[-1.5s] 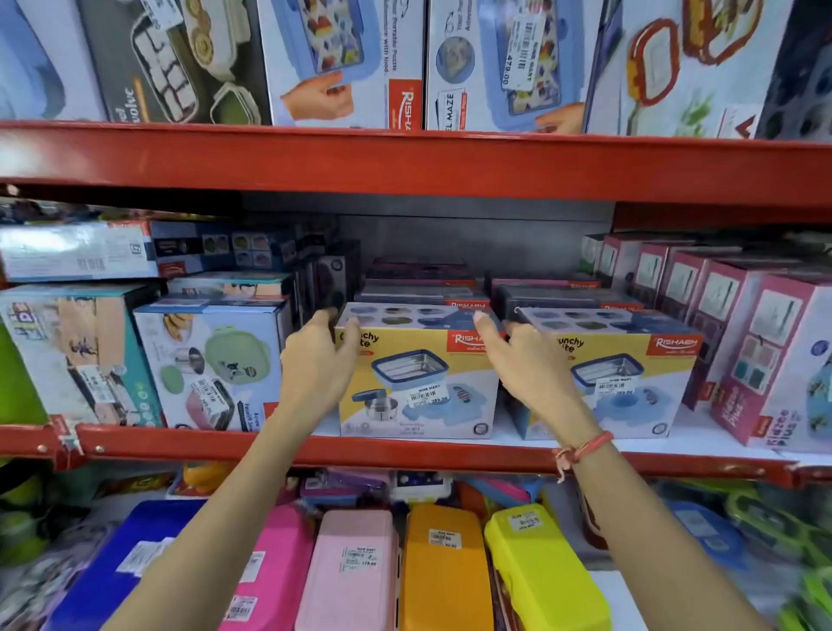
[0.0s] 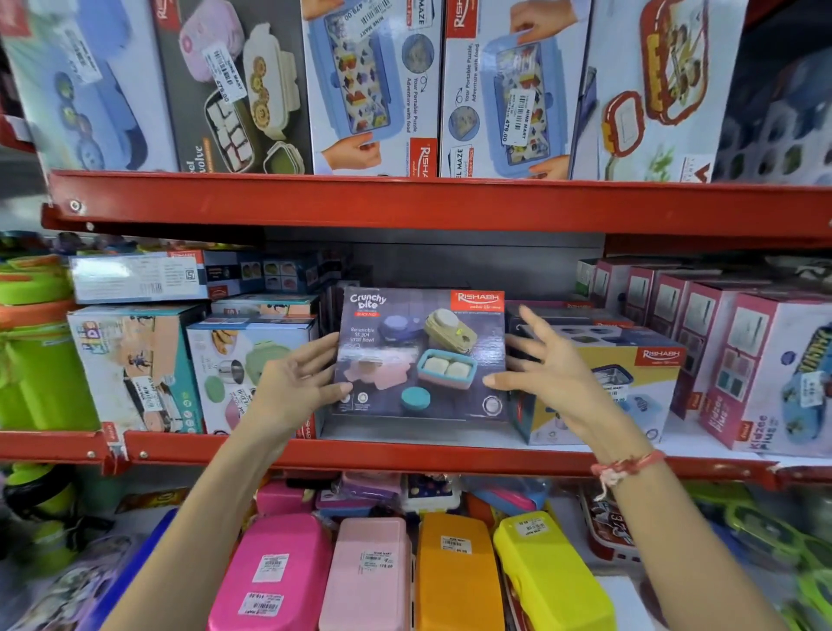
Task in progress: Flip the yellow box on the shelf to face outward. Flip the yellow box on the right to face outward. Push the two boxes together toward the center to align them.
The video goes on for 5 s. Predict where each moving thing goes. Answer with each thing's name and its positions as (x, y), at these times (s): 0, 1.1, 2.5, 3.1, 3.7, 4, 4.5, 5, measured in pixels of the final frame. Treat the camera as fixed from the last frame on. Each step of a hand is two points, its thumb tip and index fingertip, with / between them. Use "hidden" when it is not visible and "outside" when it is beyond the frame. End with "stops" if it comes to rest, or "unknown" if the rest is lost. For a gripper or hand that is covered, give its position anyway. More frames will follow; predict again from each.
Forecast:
yellow and purple Crunchy Bite box: (421, 355) (429, 384) stops
yellow and purple Crunchy Bite box: (602, 384) (602, 384) (642, 366) (623, 369) (594, 383) stops
left hand: (347, 392)/(338, 339) (363, 410)/(347, 377) (536, 336)/(547, 384) (559, 389)/(545, 352) (537, 412)/(515, 365) (541, 400)/(518, 362) (447, 391)/(457, 378) (328, 367)/(347, 354)
right hand: (488, 384)/(515, 309) (485, 409)/(506, 356) (719, 311)/(695, 345) (706, 375)/(691, 328) (662, 389)/(663, 350) (668, 375)/(673, 348) (579, 368)/(575, 348) (522, 358)/(507, 341)

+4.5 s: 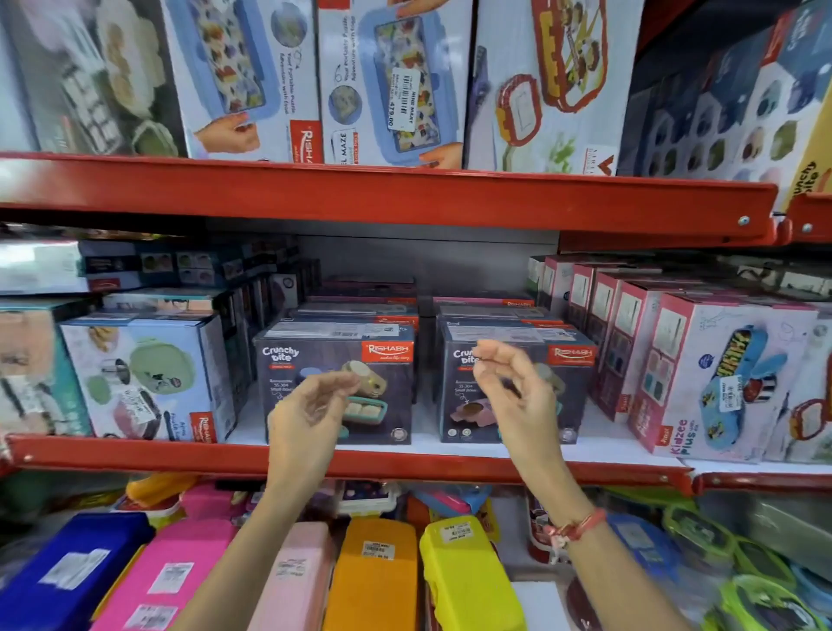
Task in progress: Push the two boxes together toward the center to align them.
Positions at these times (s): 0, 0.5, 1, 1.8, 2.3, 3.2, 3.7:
left hand: (342, 393)/(354, 379) (195, 368)/(248, 353) (173, 381)/(257, 365) (198, 380)/(236, 364) (399, 374)/(431, 373) (440, 400)/(447, 376) (436, 403)/(450, 381)
right hand: (476, 369)/(475, 348) (409, 359)/(415, 340) (427, 375)/(419, 353) (473, 381)/(440, 372) (607, 374)/(551, 376) (637, 387)/(596, 370) (651, 396)/(605, 378)

